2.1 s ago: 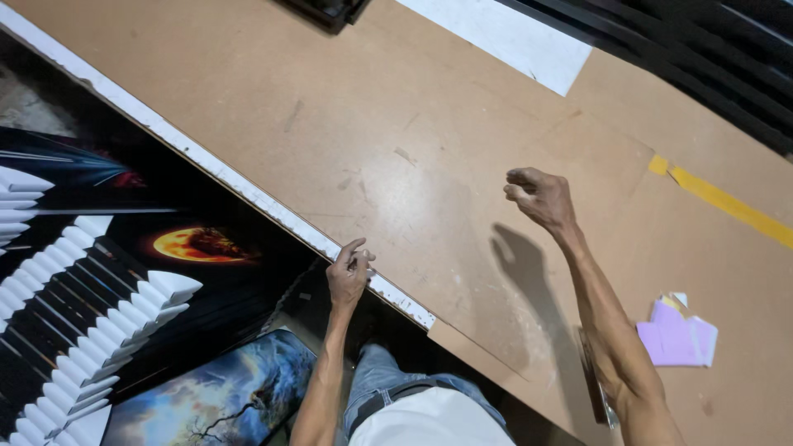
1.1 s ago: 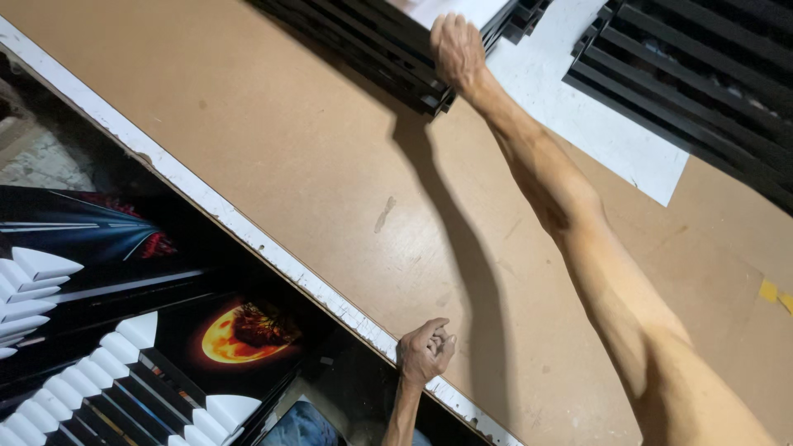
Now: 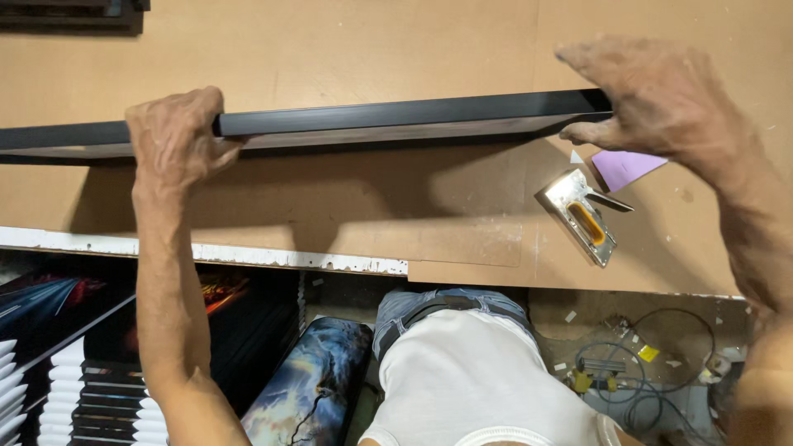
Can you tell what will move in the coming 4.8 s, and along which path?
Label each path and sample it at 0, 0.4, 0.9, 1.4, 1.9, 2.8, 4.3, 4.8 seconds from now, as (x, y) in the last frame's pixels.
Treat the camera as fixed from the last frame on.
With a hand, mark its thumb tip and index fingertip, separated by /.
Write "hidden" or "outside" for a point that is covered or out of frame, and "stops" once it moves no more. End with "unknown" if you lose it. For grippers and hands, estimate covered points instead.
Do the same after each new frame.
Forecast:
long black-framed vase picture with white back: (291, 131) (292, 118) (302, 86) (308, 161) (318, 161) (318, 161) (332, 149) (317, 164)
pink and white paper corner protector: (623, 166) (623, 166) (623, 166) (623, 166) (648, 148) (573, 110) (511, 118) (509, 118)
left hand: (234, 131)/(209, 131) (271, 119)/(233, 103) (294, 14)/outside (327, 105)/(294, 104) (399, 146)/(397, 146) (440, 117)/(446, 111) (492, 135)/(493, 120) (495, 137)/(504, 123)
right hand: (585, 119)/(581, 50) (420, 139)/outside (614, 202)/(654, 169) (603, 196)/(636, 178) (632, 180)/(633, 183) (588, 131)/(605, 118) (509, 145)/(513, 141) (507, 146)/(515, 127)

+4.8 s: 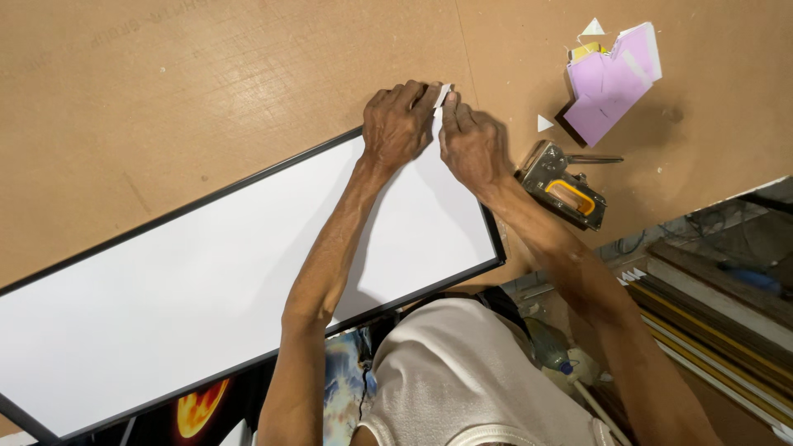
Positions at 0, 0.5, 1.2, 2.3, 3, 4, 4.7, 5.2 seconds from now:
metal staple gun with yellow grip: (561, 187) (561, 187) (558, 175) (567, 179) (519, 70) (516, 26) (543, 42) hidden
pink and white paper corner protector: (442, 97) (451, 94) (440, 86) (457, 86) (450, 96) (447, 93) (433, 105) hidden
pink and white paper corner protector: hidden hidden hidden hidden hidden hidden (605, 136) (553, 268)
left hand: (430, 105)/(435, 85) (475, 125)/(445, 78) (454, 110)/(436, 89) (470, 110)/(459, 90) (469, 119)/(461, 97) (457, 108)/(440, 86) (560, 212)/(541, 183) (543, 298)/(526, 272)
right hand: (450, 121)/(451, 94) (458, 97)/(459, 81) (588, 169)/(589, 142) (586, 200)/(580, 181) (574, 61)/(548, 43) (571, 29)/outside (632, 124)/(634, 133) (574, 248)/(574, 243)

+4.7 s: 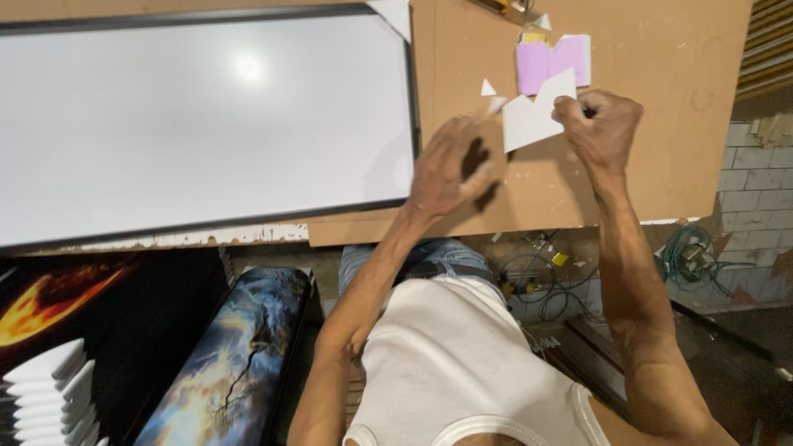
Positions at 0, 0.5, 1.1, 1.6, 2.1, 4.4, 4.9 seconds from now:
metal staple gun with yellow grip: (502, 7) hidden hidden hidden hidden (510, 100) (464, 239)
pink and white paper corner protector: (538, 114) (466, 235) (441, 217) (423, 192) (422, 195) (424, 199) (426, 207)
left hand: (486, 167)/(473, 129) (452, 253)/(444, 227) (425, 252)/(426, 234) (407, 221)/(398, 204) (404, 224)/(397, 205) (416, 217)/(420, 220) (416, 222)/(427, 219)
right hand: (560, 105)/(561, 118) (493, 222)/(494, 221) (462, 203)/(462, 200) (442, 178)/(441, 172) (439, 182)/(434, 172) (536, 121)/(529, 101) (485, 270)/(474, 229)

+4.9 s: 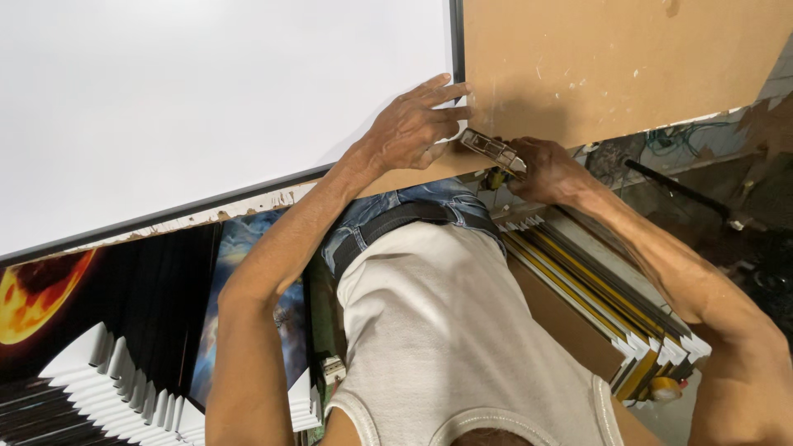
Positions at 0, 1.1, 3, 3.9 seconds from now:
long black-framed vase picture with white back: (204, 99) (204, 99) outside (62, 36)
metal staple gun with yellow grip: (493, 154) (555, 99) (581, 79) (581, 79)
left hand: (439, 140)/(451, 135) (400, 144)/(388, 132) unknown
right hand: (514, 183)/(501, 138) (540, 50)/outside outside outside

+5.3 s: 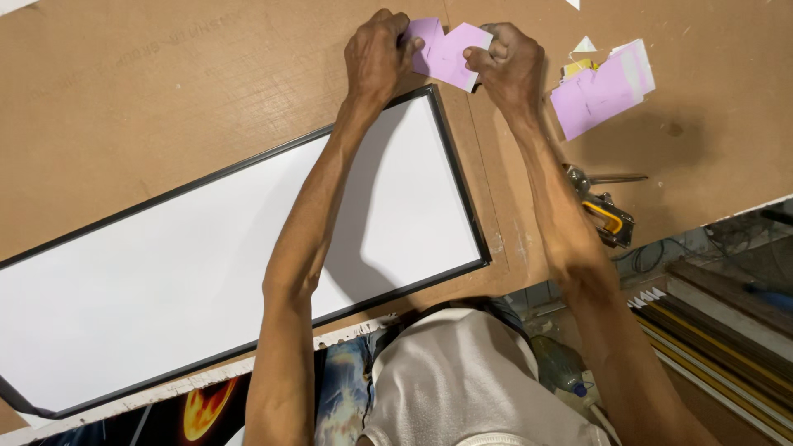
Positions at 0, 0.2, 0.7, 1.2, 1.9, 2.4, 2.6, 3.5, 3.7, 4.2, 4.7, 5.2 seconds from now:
metal staple gun with yellow grip: (601, 208) (601, 208) (601, 208) (601, 208) (601, 208) (582, 195) (583, 202) (502, 53) (496, 62) (487, 58) (522, 11) (525, 16)
pink and white paper corner protector: (446, 52) (439, 88) (437, 97) (427, 98) (433, 87) (427, 84) (424, 83) (422, 90) (417, 93) (423, 90) stops
left hand: (418, 40)/(406, 42) (408, 82)/(403, 75) (402, 100)/(404, 90) (419, 111)/(420, 93) (462, 109)/(429, 80) (444, 97)/(428, 85) (444, 97)/(430, 83) (463, 107)/(451, 95) (463, 108)/(451, 95) (468, 107)/(452, 92) (438, 227)/(423, 217) (453, 253)/(448, 249)
right hand: (467, 52)/(479, 32) (456, 97)/(461, 85) (450, 114)/(449, 113) (436, 110)/(439, 100) (469, 97)/(450, 90) (589, 203)/(596, 163) (587, 215)/(604, 184) (557, 40)/(537, 29) (541, 50)/(519, 39) (517, 52)/(516, 35) (573, 43)/(591, 6) (580, 97)/(586, 95)

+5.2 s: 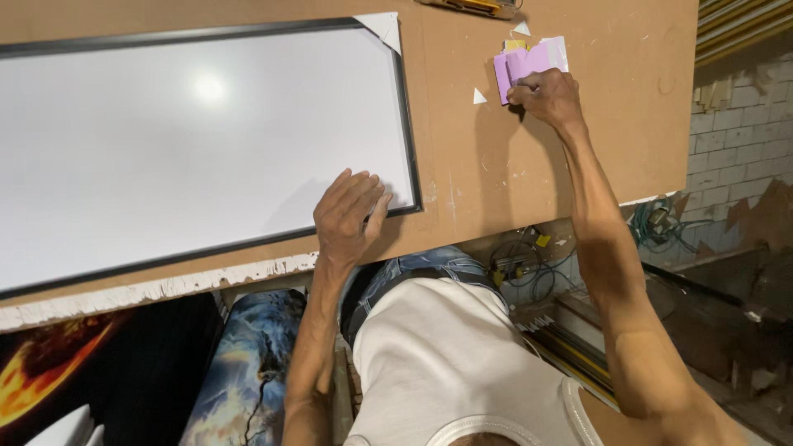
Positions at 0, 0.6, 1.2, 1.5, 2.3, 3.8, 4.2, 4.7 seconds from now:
pink and white paper corner protector: (525, 68) (506, 63) (503, 195) (453, 228) (416, 206) (410, 204) (417, 205) (411, 198)
left hand: (386, 195)/(382, 189) (470, 204)/(468, 199) (485, 205)/(480, 199) (442, 232)/(433, 227) (410, 242)/(404, 223) (396, 228)/(392, 217) (401, 228)/(396, 214) (406, 213)/(404, 211)
right hand: (508, 92)/(513, 93) (486, 84)/(500, 79) (535, 151)/(523, 152) (480, 195)/(473, 201) (432, 185)/(436, 188) (420, 177)/(415, 172) (425, 189)/(412, 177) (413, 191)/(413, 183)

